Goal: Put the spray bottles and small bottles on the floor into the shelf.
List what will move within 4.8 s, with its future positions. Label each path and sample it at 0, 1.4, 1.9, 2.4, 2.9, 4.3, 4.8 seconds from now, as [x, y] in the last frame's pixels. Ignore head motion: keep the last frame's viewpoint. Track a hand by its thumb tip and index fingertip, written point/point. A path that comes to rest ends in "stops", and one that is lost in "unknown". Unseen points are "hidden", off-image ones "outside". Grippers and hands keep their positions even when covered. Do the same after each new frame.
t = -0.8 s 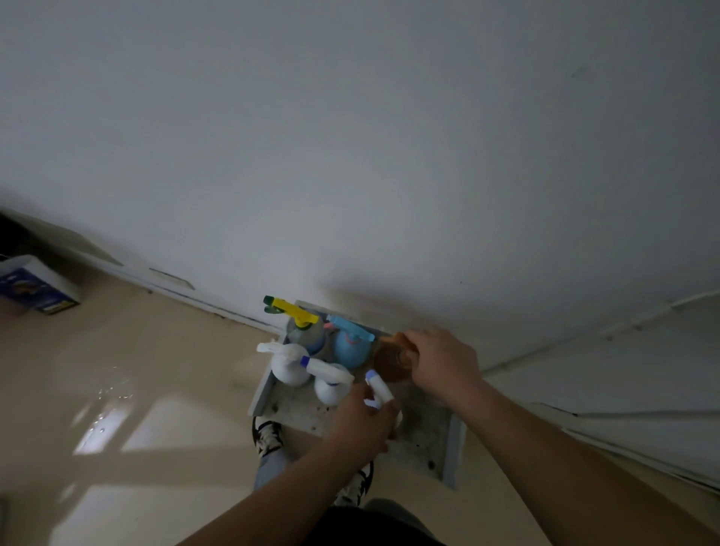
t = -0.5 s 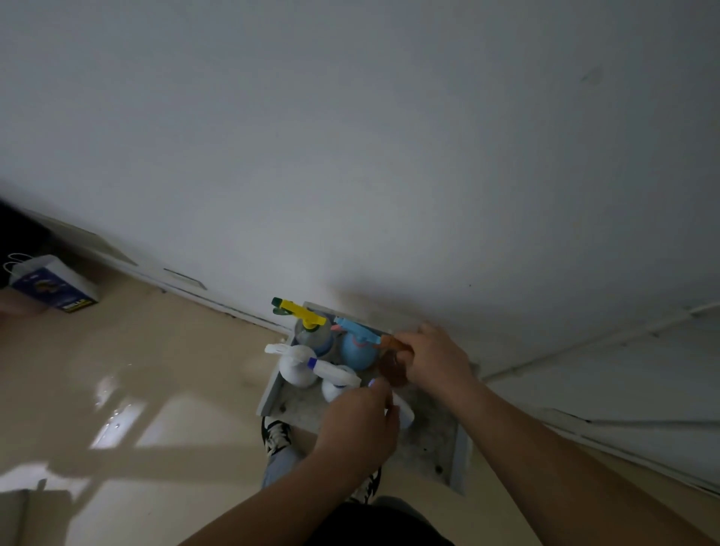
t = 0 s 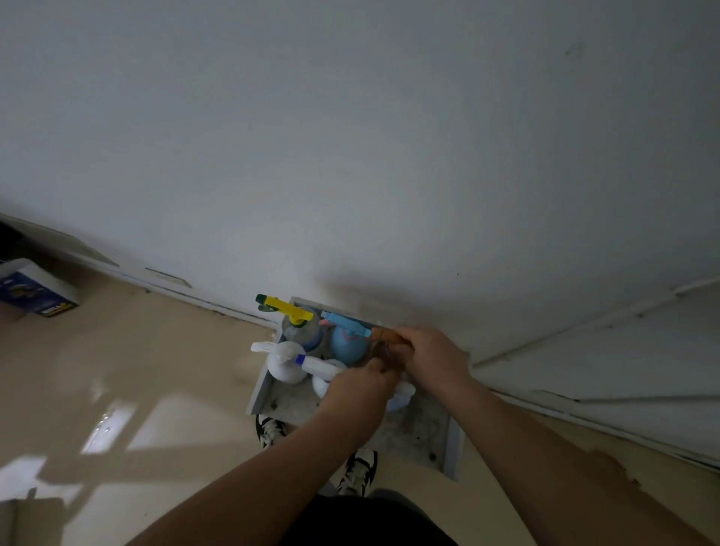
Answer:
small white bottle with blue label: hidden [446, 389] [455, 400] [436, 390] [419, 400] stops
left hand: [376, 392]/[389, 367] [408, 413]/[410, 417] [451, 426]/[441, 403] [426, 421]/[422, 415] [398, 425]/[398, 420] [393, 420]/[395, 431] [410, 394]/[421, 400]
right hand: [394, 344]/[391, 341] [462, 373]/[453, 372] [478, 376]/[464, 370] [450, 380]/[448, 378] [422, 400]/[422, 401] [416, 388]/[418, 385] [439, 343]/[436, 342]

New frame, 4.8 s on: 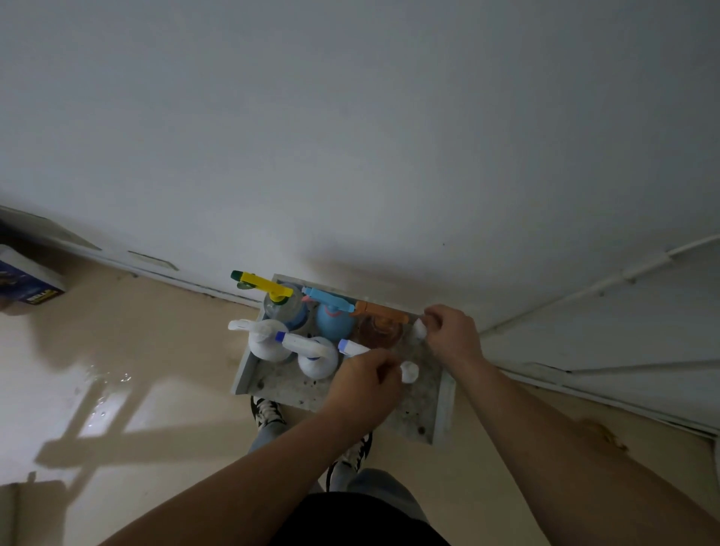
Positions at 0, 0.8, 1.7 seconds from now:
left hand: [394, 369]/[406, 374] [417, 350]/[411, 328] [393, 355]/[389, 333]
right hand: [427, 317]/[424, 316] [465, 280]/[458, 301] [431, 342]/[424, 325]

